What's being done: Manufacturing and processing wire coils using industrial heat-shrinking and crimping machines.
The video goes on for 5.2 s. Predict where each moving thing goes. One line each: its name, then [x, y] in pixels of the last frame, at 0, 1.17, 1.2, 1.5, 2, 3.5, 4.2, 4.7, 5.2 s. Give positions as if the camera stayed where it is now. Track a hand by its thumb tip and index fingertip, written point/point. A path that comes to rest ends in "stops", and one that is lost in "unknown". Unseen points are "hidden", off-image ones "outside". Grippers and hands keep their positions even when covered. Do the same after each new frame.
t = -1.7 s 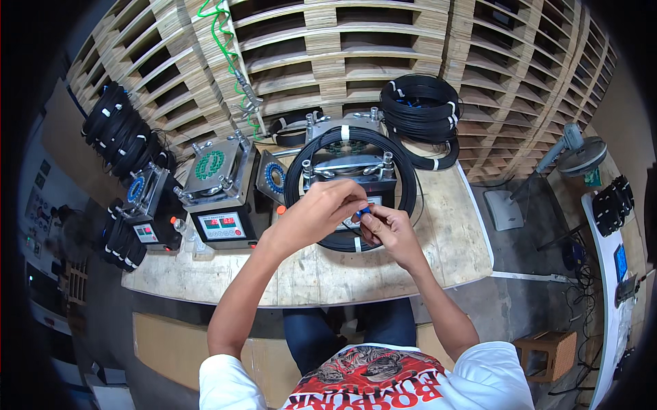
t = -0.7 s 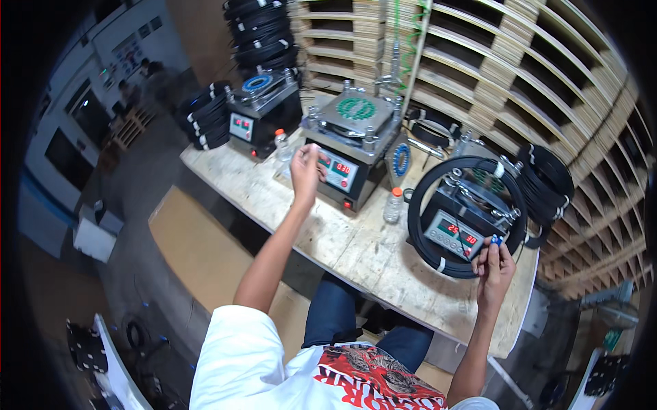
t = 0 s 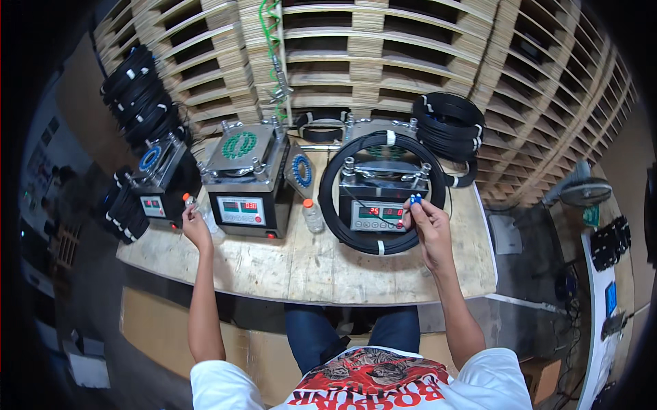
blue cable connector: [413, 200] [396, 185] [396, 185] [342, 160] [348, 110] [367, 121] [371, 121] hidden hidden
blue cable connector: [419, 199] [421, 185] [421, 185] [443, 167] [422, 126] hidden hidden hidden hidden
left hand: [195, 212]/[193, 206] [400, 197]/[399, 204] [401, 195]/[401, 202] [346, 164]/[357, 172] [337, 110]/[333, 110] [364, 118]/[361, 119] [368, 119]/[362, 120] [371, 124]/[366, 123] [372, 127]/[372, 125]
right hand: [414, 205]/[403, 207] [407, 195]/[403, 181] [408, 194]/[403, 182] [434, 176]/[433, 159] [416, 130]/[415, 125] [394, 131]/[386, 127] [393, 136]/[389, 131] stops

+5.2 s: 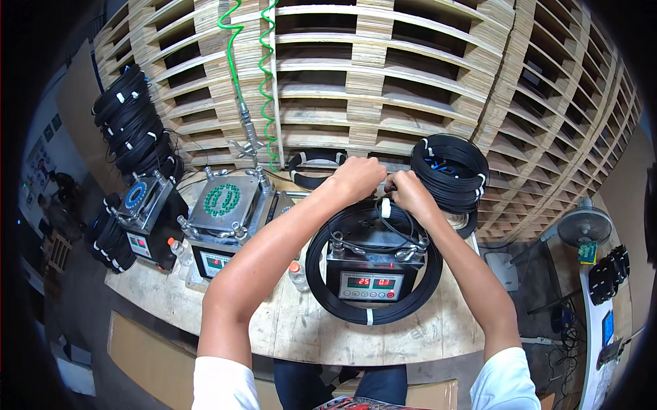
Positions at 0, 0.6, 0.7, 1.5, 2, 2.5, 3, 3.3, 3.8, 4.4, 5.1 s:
left hand: [369, 185]/[368, 183] [378, 185]/[381, 187] [372, 185]/[377, 184] [368, 189]/[377, 187] [365, 188]/[369, 181] [358, 187]/[364, 184] [367, 192]/[364, 184] [371, 189]/[372, 180] [371, 190]/[374, 181] [376, 192]/[377, 182] [369, 191]/[371, 179]
right hand: [392, 192]/[389, 186] [398, 191]/[390, 187] [396, 190]/[387, 185] [395, 190]/[386, 184] [388, 189]/[383, 183] [376, 183]/[387, 189] [386, 195]/[383, 189] [396, 190]/[385, 185] [397, 171]/[404, 172] [413, 173]/[410, 170] [417, 168]/[414, 169]

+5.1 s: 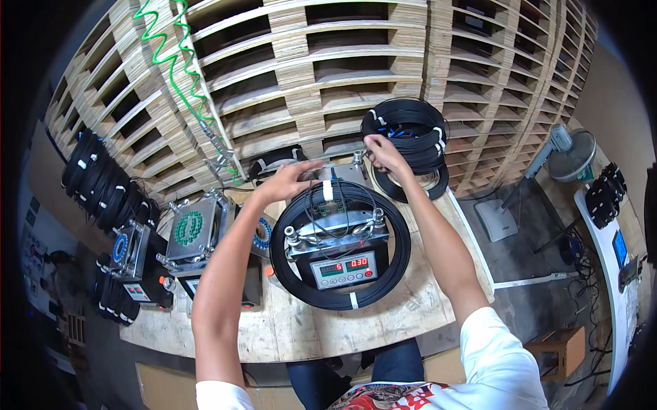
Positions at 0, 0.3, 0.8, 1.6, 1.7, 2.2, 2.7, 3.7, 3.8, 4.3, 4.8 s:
left hand: [320, 178]/[322, 165] [314, 162]/[315, 156] [291, 160]/[295, 163] [282, 159]/[292, 167] [282, 160]/[290, 167] [276, 177]/[276, 172] [307, 245]/[296, 245] [290, 245]/[276, 239] [286, 244]/[273, 240] [285, 244]/[275, 231] [284, 234]/[274, 215]
right hand: [367, 141]/[366, 143] [378, 180]/[371, 172] [386, 182]/[377, 179] [386, 182]/[378, 183] [384, 182]/[376, 184] [386, 179]/[379, 182] [388, 179]/[380, 181] [388, 178]/[382, 181] [389, 177]/[382, 180] [384, 213]/[395, 197] [386, 227]/[398, 216]

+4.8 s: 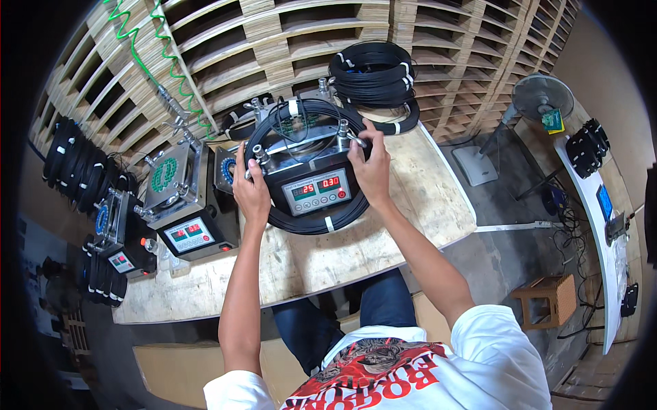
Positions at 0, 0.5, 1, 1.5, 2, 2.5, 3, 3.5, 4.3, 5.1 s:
left hand: [251, 160]/[241, 146] [252, 160]/[243, 146] [252, 161]/[243, 146] [252, 161]/[242, 148] [254, 161]/[243, 147] [254, 163]/[238, 152] [258, 172]/[250, 174] [235, 124]/[241, 142] [254, 102]/[254, 107] [259, 101]/[250, 105]
right hand: [351, 142]/[362, 131] [361, 136]/[364, 126] [357, 134]/[364, 137] [340, 181]/[348, 161] [337, 197]/[341, 185] [354, 173]/[358, 163] [356, 141]/[366, 138] [353, 94]/[358, 104] [329, 81]/[331, 88] [331, 74]/[325, 84]

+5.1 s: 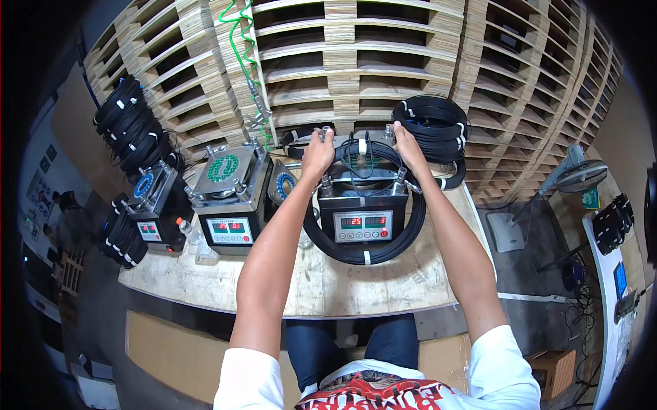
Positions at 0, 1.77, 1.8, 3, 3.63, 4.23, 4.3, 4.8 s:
left hand: [329, 130]/[319, 132] [323, 149]/[320, 129] [327, 148]/[321, 127] [332, 147]/[320, 121] [339, 137]/[303, 122] [327, 129]/[301, 125] [327, 131]/[300, 125] [325, 130]/[305, 126]
right hand: [396, 123]/[389, 130] [393, 127]/[392, 120] [396, 129]/[394, 122] [389, 122]/[389, 121] [394, 120]/[392, 117] [397, 121]/[394, 118] stops

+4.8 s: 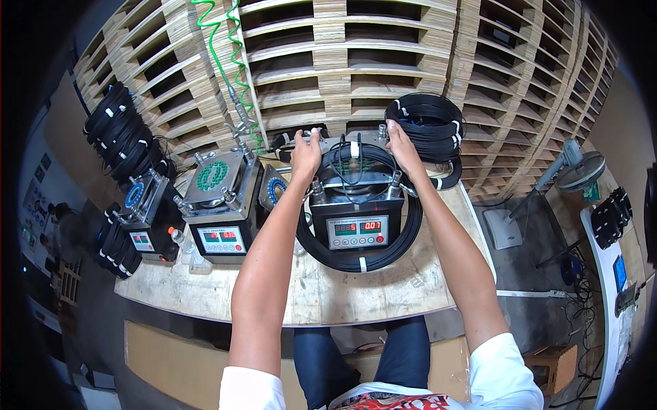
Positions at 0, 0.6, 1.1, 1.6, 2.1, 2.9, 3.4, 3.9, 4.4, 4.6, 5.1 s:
left hand: [312, 133]/[292, 129] [313, 139]/[294, 130] [316, 143]/[294, 132] [314, 135]/[290, 134] [316, 137]/[298, 133] [317, 137]/[290, 131] [316, 132]/[296, 129] [315, 130]/[298, 130] [315, 131]/[304, 135] stops

